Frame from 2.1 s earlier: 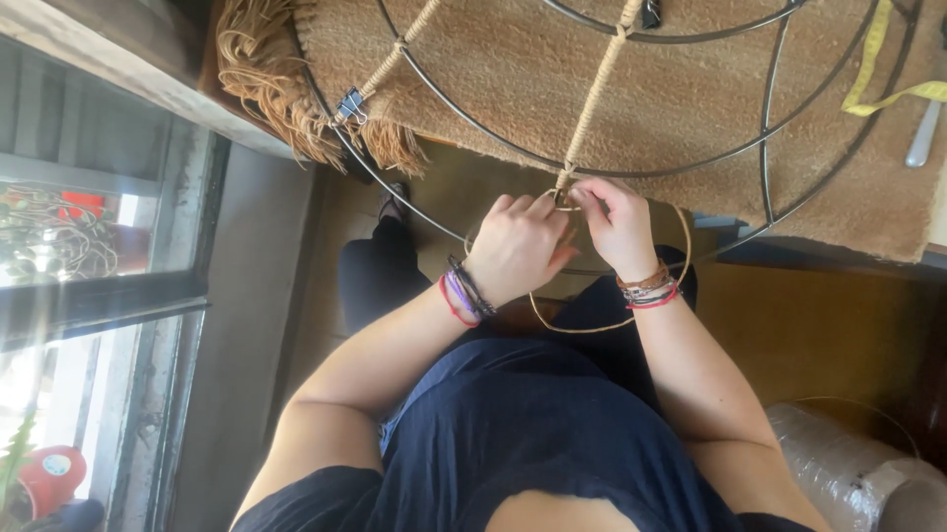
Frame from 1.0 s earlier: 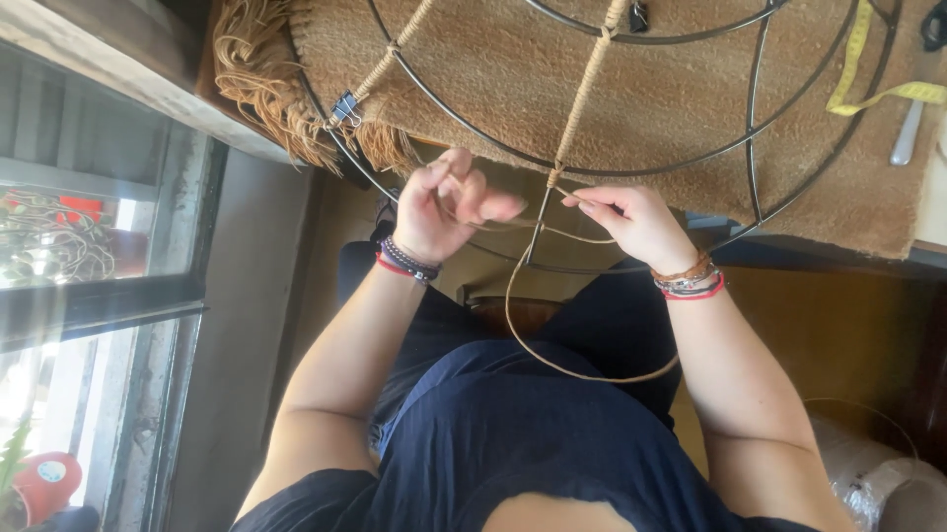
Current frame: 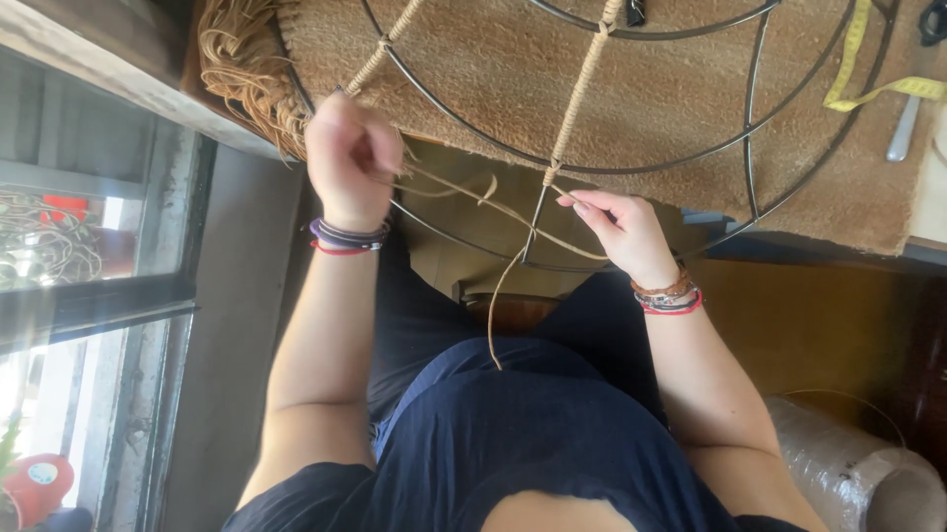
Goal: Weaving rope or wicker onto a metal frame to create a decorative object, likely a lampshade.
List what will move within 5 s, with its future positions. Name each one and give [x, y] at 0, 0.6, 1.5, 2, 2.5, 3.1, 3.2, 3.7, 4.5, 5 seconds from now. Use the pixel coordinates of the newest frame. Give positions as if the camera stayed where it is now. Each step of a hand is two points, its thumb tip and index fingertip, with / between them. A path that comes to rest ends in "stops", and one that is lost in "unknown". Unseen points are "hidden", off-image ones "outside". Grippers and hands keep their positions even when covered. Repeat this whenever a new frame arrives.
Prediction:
tan wicker cord: [511, 219] [527, 235] [583, 259] [521, 238] [483, 177] [637, 199] [602, 202] [587, 233] [512, 281] [542, 279]
left hand: [349, 106]/[381, 164] [523, 201]/[500, 202] [555, 191]/[554, 210] [518, 167]/[494, 190] [427, 136]/[405, 147] [533, 160]/[570, 199] [565, 184]/[568, 212] [548, 191]/[543, 222] [540, 190]/[548, 204] [537, 197]/[547, 219]
right hand: [580, 205]/[565, 199] [575, 208]/[564, 199] [643, 268]/[647, 273] [564, 199]/[550, 189] [545, 190]/[539, 205] [560, 269]/[551, 267] [578, 282]/[577, 284] [654, 209]/[689, 247] [525, 259]/[532, 260] [574, 304]/[579, 286]

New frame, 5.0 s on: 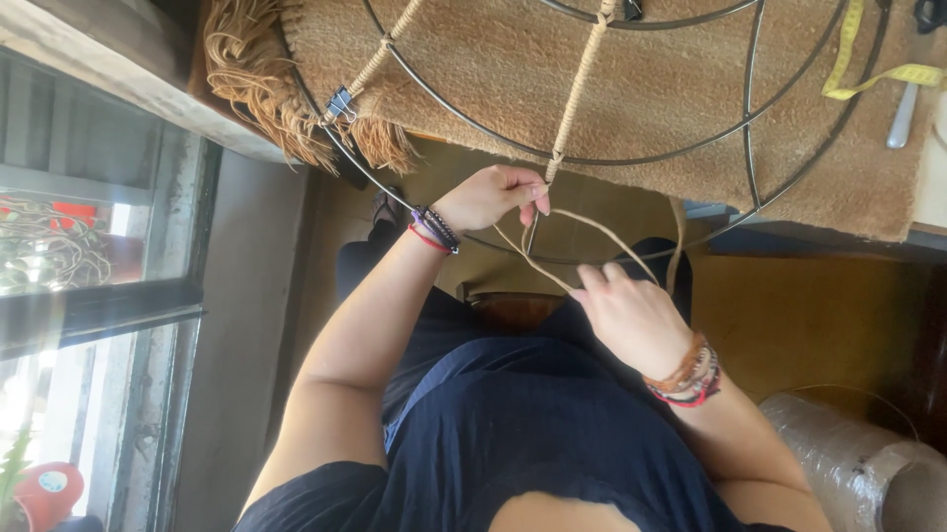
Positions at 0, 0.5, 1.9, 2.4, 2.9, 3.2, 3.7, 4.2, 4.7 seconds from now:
tan wicker cord: [547, 270] [509, 275] [571, 291] [633, 243] [504, 273] [552, 201] [586, 240] [506, 285] [566, 274]
left hand: [541, 189]/[551, 210] [509, 175]/[509, 184] [559, 198]/[557, 224] [548, 185]/[534, 213] [530, 178]/[520, 197] [505, 172]/[496, 174] [548, 198]/[550, 213] [540, 195]/[545, 209] [538, 194]/[542, 213]
right hand: [580, 295]/[584, 277] [583, 209]/[574, 199] [567, 239]/[560, 247] [760, 217]/[800, 292] [553, 193]/[539, 171] [575, 209]/[572, 207] [643, 251]/[656, 255] [529, 248]/[536, 250] [626, 295]/[628, 293]

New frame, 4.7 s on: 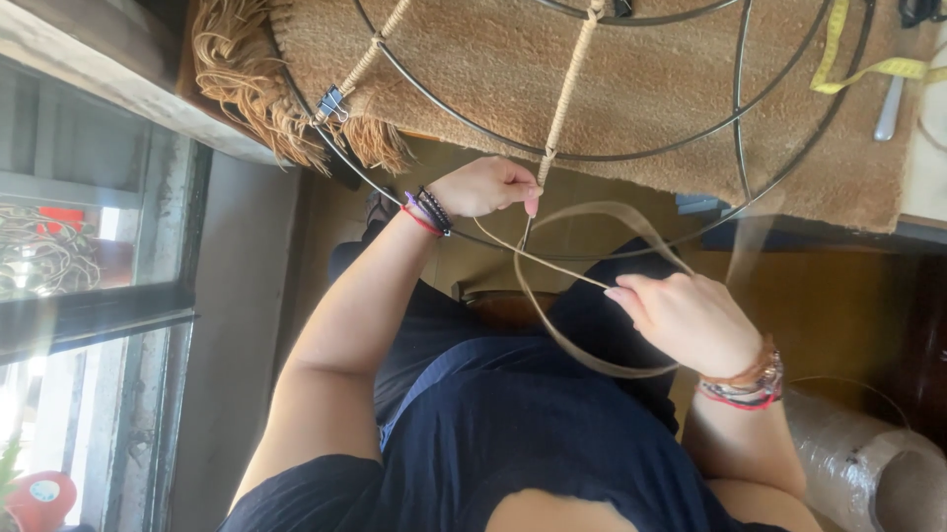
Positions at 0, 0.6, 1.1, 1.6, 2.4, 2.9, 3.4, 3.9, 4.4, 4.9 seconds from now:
tan wicker cord: [562, 270] [525, 323] [509, 346] [519, 358] [517, 180] [515, 284] [554, 273] [551, 296] [528, 305] [527, 255]
left hand: [533, 191]/[537, 210] [503, 175]/[499, 188] [488, 187]/[468, 200] [491, 189]/[465, 204] [500, 164]/[478, 174] [364, 90]/[343, 53] [551, 204]/[544, 217] [523, 191]/[521, 199] [523, 180]/[498, 174] [391, 105]/[373, 94]
right hand: [623, 290]/[624, 288] [632, 254]/[636, 249] [531, 242]/[532, 199] [591, 226]/[583, 215] [539, 192]/[543, 208] [548, 193]/[544, 196] [600, 292]/[612, 301] [648, 266]/[661, 236] [540, 194]/[538, 197] [560, 205]/[555, 206]

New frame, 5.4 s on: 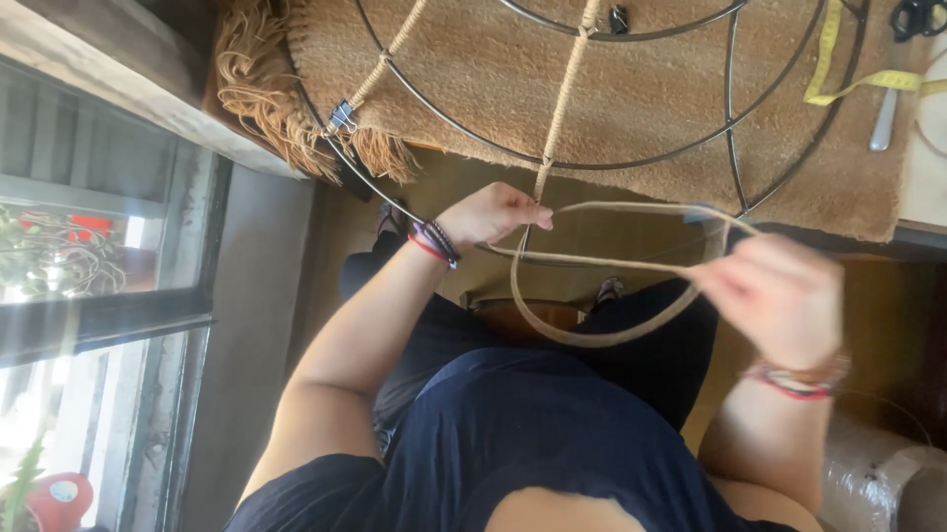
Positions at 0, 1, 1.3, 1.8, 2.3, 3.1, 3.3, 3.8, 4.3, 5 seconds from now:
tan wicker cord: [599, 262] [471, 178] [491, 116] [578, 263] [493, 367] [497, 148] [485, 192] [627, 256] [503, 305] [536, 272]
left hand: [551, 211]/[550, 230] [406, 137]/[388, 150] [398, 98]/[379, 77] [555, 220]/[547, 235] [492, 183]/[497, 196] [401, 118]/[398, 99] [556, 218]/[558, 232] [541, 211]/[526, 239] [538, 202]/[504, 221] [530, 214]/[523, 225]
right hand: [682, 269]/[708, 279] [541, 206]/[539, 204] [559, 209]/[555, 214] [633, 273]/[652, 283] [570, 230]/[565, 214] [561, 221]/[561, 229] [565, 262]/[556, 264] [755, 219]/[769, 264] [537, 214]/[523, 219] [569, 237]/[569, 236]

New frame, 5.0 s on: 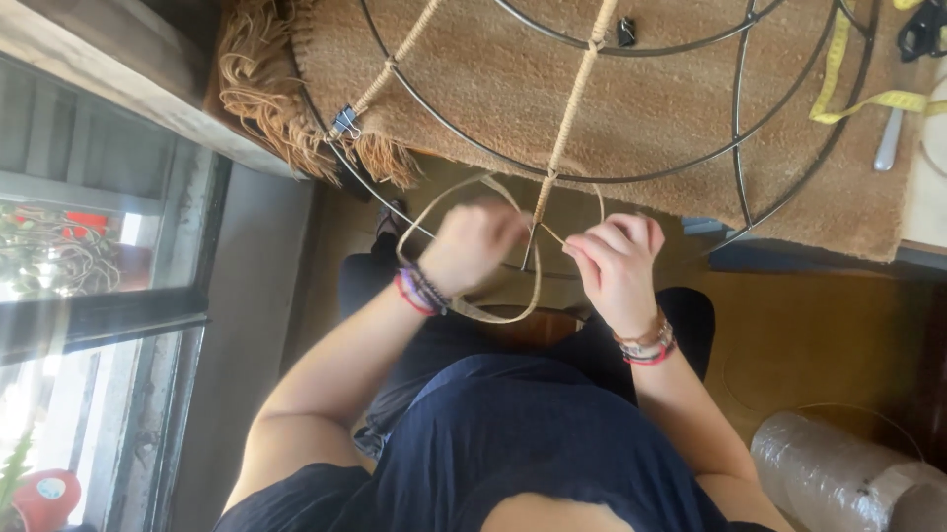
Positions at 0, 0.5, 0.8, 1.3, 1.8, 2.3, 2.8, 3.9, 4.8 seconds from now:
tan wicker cord: [533, 281] [588, 275] [524, 296] [484, 192] [482, 182] [573, 301] [515, 363] [589, 281] [504, 209]
left hand: [527, 222]/[521, 233] [541, 231]/[541, 248] [517, 204]/[522, 223] [457, 155]/[425, 171] [540, 218]/[562, 245] [522, 217]/[531, 236] [511, 199]/[475, 196] [532, 228]/[527, 250] [477, 186]/[466, 196]
right hand: [566, 246]/[567, 245] [666, 286]/[671, 295] [619, 279]/[619, 258] [536, 225]/[537, 231] [556, 287]/[548, 286] [674, 276]/[698, 269] [536, 230]/[540, 232] [664, 295]/[676, 299] [538, 228]/[538, 231]

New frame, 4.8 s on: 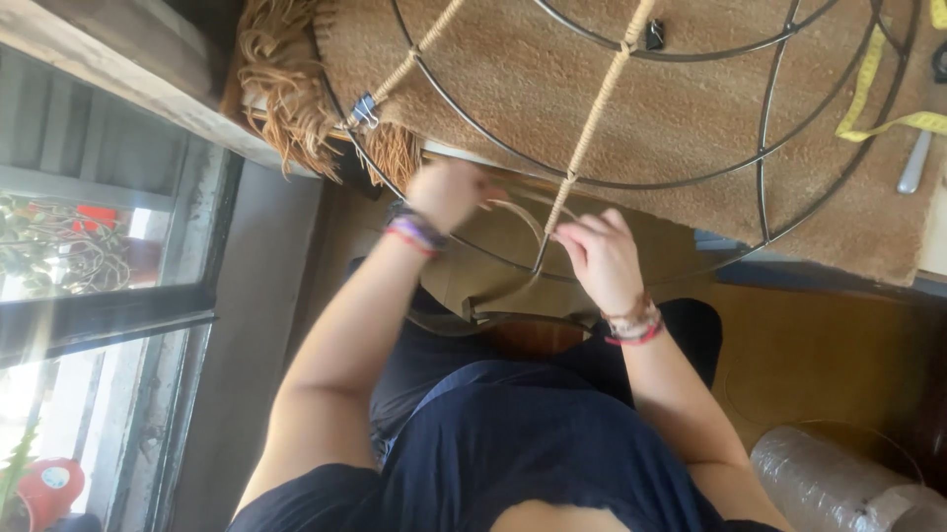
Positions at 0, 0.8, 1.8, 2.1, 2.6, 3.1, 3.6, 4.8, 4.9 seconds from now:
tan wicker cord: [521, 214] [594, 304] [535, 331] [606, 257] [577, 307] [515, 242] [568, 262] [520, 204] [511, 181]
left hand: [495, 190]/[482, 200] [569, 254]/[561, 263] [429, 141]/[430, 142] [550, 216]/[576, 253] [544, 240]/[534, 259] [519, 218]/[503, 229] [554, 238]/[582, 269] [484, 196]/[465, 197] [458, 192]/[443, 159]
right hand: [556, 235]/[555, 238] [654, 318]/[668, 328] [562, 249]/[566, 256] [582, 325]/[573, 323] [661, 312]/[673, 291] [548, 243]/[546, 253] [569, 301]/[570, 299] [557, 253]/[562, 262] [562, 255]/[571, 264]

